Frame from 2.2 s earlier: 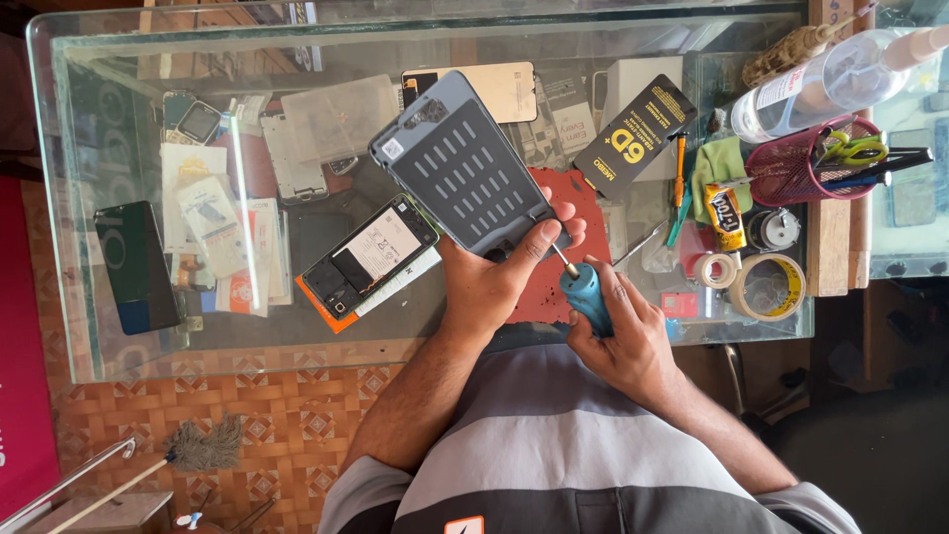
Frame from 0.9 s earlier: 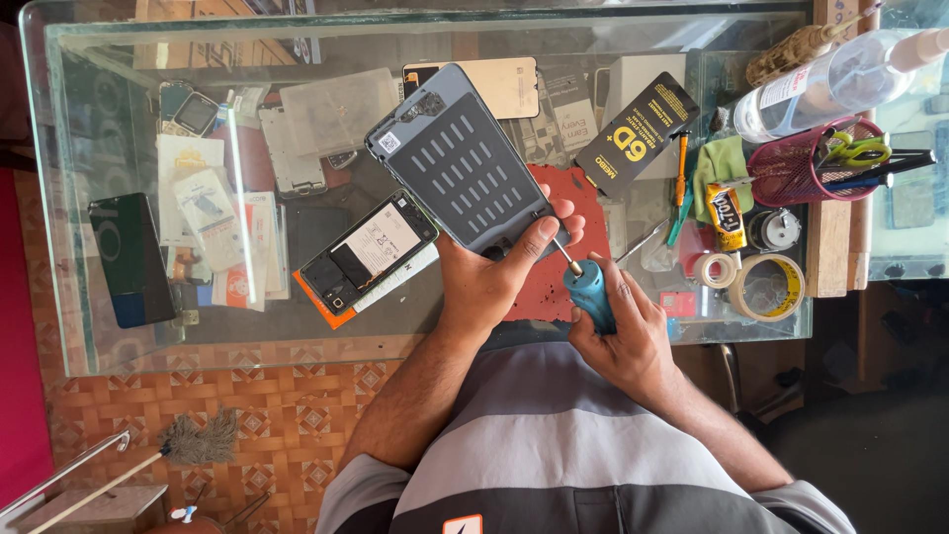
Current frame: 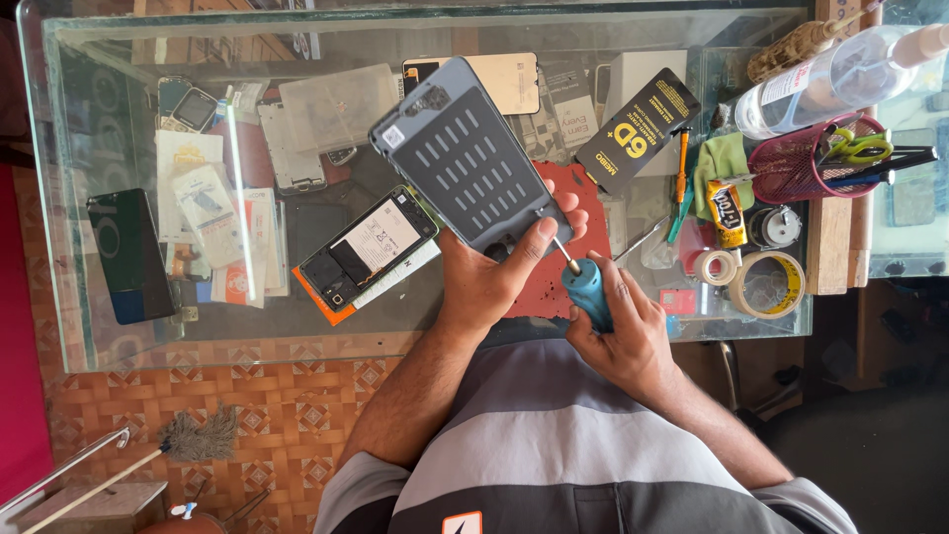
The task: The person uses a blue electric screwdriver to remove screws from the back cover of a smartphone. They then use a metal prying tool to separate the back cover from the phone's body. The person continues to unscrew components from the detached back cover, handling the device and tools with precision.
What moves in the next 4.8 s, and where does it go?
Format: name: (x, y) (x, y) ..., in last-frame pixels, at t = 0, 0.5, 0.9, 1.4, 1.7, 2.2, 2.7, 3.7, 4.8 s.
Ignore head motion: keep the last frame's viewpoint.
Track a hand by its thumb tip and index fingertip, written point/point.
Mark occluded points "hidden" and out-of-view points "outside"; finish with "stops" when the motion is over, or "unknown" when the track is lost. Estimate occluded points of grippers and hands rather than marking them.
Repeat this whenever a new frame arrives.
gray phone back cover: (466, 159) (465, 159) (464, 161) (459, 157) (430, 158) (431, 173) (424, 192) (416, 213) (413, 216)
blue electric screwdriver: (589, 291) (593, 289) (590, 289) (591, 288) (579, 299) (582, 302) stops
left hand: (548, 223)/(542, 187) (548, 224)/(539, 188) (548, 224)/(539, 185) (541, 220)/(533, 180) (475, 190)/(499, 146) (539, 234)/(515, 164) (540, 240)/(518, 177) (536, 239)/(506, 178) (532, 240)/(509, 185)
right hand: (581, 306)/(598, 250) (584, 304)/(600, 248) (582, 305)/(598, 248) (583, 303)/(601, 248) (572, 316)/(585, 257) (574, 320)/(591, 261) stops

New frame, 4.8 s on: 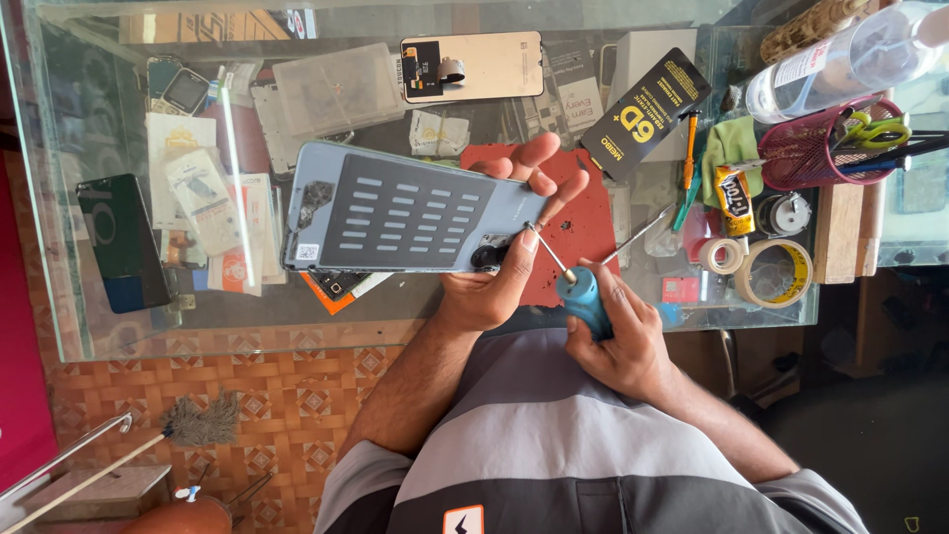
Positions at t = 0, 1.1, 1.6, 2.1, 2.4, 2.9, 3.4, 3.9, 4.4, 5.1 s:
gray phone back cover: (412, 209) (414, 206) (409, 222) (411, 223) (413, 224) (412, 229) (410, 232) (412, 226) (413, 229) (437, 163)
right hand: (576, 319)/(593, 258) (576, 318)/(590, 259) (571, 318)/(587, 259) (572, 318)/(587, 259) (573, 318)/(589, 260) (573, 318)/(587, 261) (573, 317)/(588, 260) (574, 316)/(586, 257) (573, 317)/(588, 261) (588, 302)/(603, 244)

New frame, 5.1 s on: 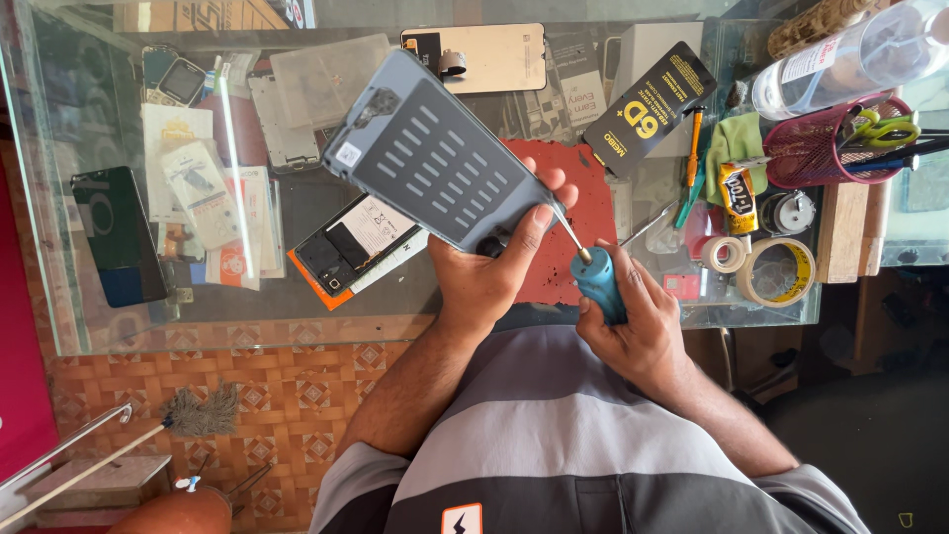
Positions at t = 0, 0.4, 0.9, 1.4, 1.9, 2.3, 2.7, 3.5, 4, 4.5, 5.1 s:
gray phone back cover: (440, 156) (452, 150) (493, 148) (538, 198) (540, 199) (540, 199) (540, 199) (534, 194) (528, 138) (554, 233) (484, 144)
blue electric screwdriver: (598, 282) (599, 278) (595, 269) (635, 272) (638, 307) (649, 319) (696, 290) (636, 269) (621, 286) (665, 257) (674, 256)
left hand: (541, 212)/(528, 170) (549, 210)/(541, 178) (513, 192)/(516, 176) (543, 246)/(532, 194) (540, 280)/(530, 258) (525, 247)/(513, 252) (451, 164)/(432, 177) (519, 217)/(501, 185) (507, 195)/(491, 145) (369, 196)/(441, 135) (497, 209)/(504, 160)
right hand: (592, 299)/(607, 241) (588, 294)/(608, 237) (588, 287)/(600, 226) (616, 293)/(616, 240) (625, 330)/(615, 274) (638, 342)/(635, 285) (673, 306)/(677, 253) (621, 276)/(622, 234) (616, 304)/(596, 243) (660, 269)/(642, 215) (658, 268)/(657, 211)

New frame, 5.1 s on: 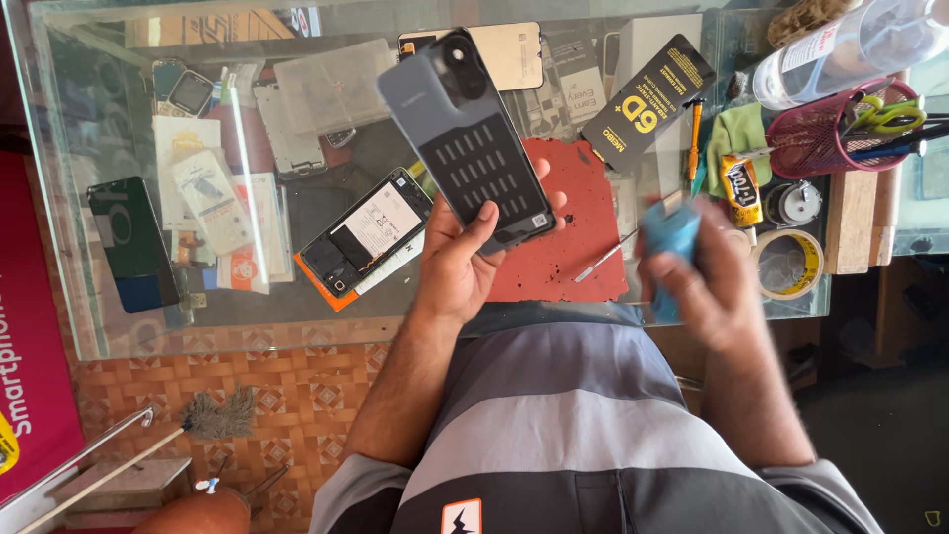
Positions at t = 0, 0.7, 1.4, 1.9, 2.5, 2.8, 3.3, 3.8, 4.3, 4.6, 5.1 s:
gray phone back cover: (467, 142) (407, 192) (401, 278) (385, 290) (366, 288) (392, 256) (593, 182) (625, 176) (571, 233) (556, 276) (519, 281)
blue electric screwdriver: (670, 249) (592, 323) (589, 323) (587, 330) (593, 319) (599, 313) (712, 251) (722, 248) (673, 259) (623, 278) (644, 278)
left hand: (491, 208)/(496, 159) (547, 277)/(509, 168) (540, 268)/(511, 211) (543, 283)/(484, 214) (533, 263)/(451, 205) (494, 237)/(459, 183) (507, 313)/(448, 157) (515, 251)/(425, 171) (496, 230)/(449, 197) (580, 274)/(573, 220) (534, 233)/(555, 217)
right hand: (655, 262)/(653, 205) (584, 348)/(589, 287) (582, 349)/(588, 291) (581, 354)/(582, 293) (588, 345)/(591, 286) (592, 329)/(584, 285) (679, 234)/(711, 212) (695, 222)/(725, 210) (633, 254)/(661, 223) (586, 294)/(599, 254) (639, 303)/(641, 231)

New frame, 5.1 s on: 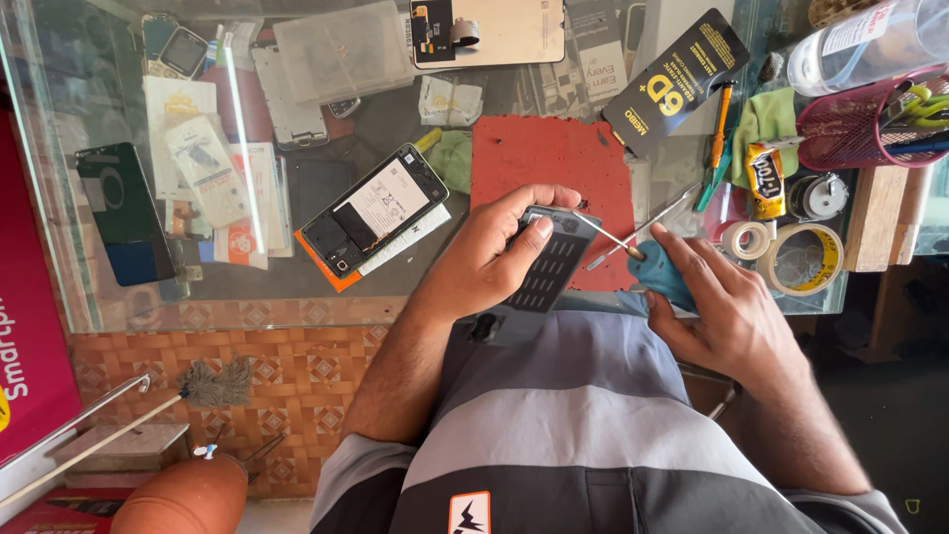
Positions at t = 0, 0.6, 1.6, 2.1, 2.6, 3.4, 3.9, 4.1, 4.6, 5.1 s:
gray phone back cover: (537, 276) (565, 269) (575, 268) (579, 273) (583, 277) (585, 278) (585, 270) (584, 269) (583, 229) (579, 223)
blue electric screwdriver: (661, 273) (667, 273) (672, 278) (671, 278) (669, 278) (666, 282) (664, 280) (664, 279) (624, 273) (608, 268)
left hand: (550, 221)/(572, 205) (578, 240)/(588, 227) (581, 246)/(588, 233) (586, 248)/(593, 237) (593, 252)/(603, 240) (594, 258)/(604, 243) (590, 249)/(599, 226) (585, 245)/(596, 226) (568, 218)/(562, 181) (561, 219)/(553, 176)
right hand: (653, 298)/(662, 224) (666, 293)/(670, 228) (667, 294)/(680, 234) (670, 290)/(682, 234) (663, 291)/(682, 238) (657, 300)/(678, 241) (660, 296)/(674, 236) (662, 294)/(675, 232) (615, 285)/(642, 226) (600, 283)/(629, 225)

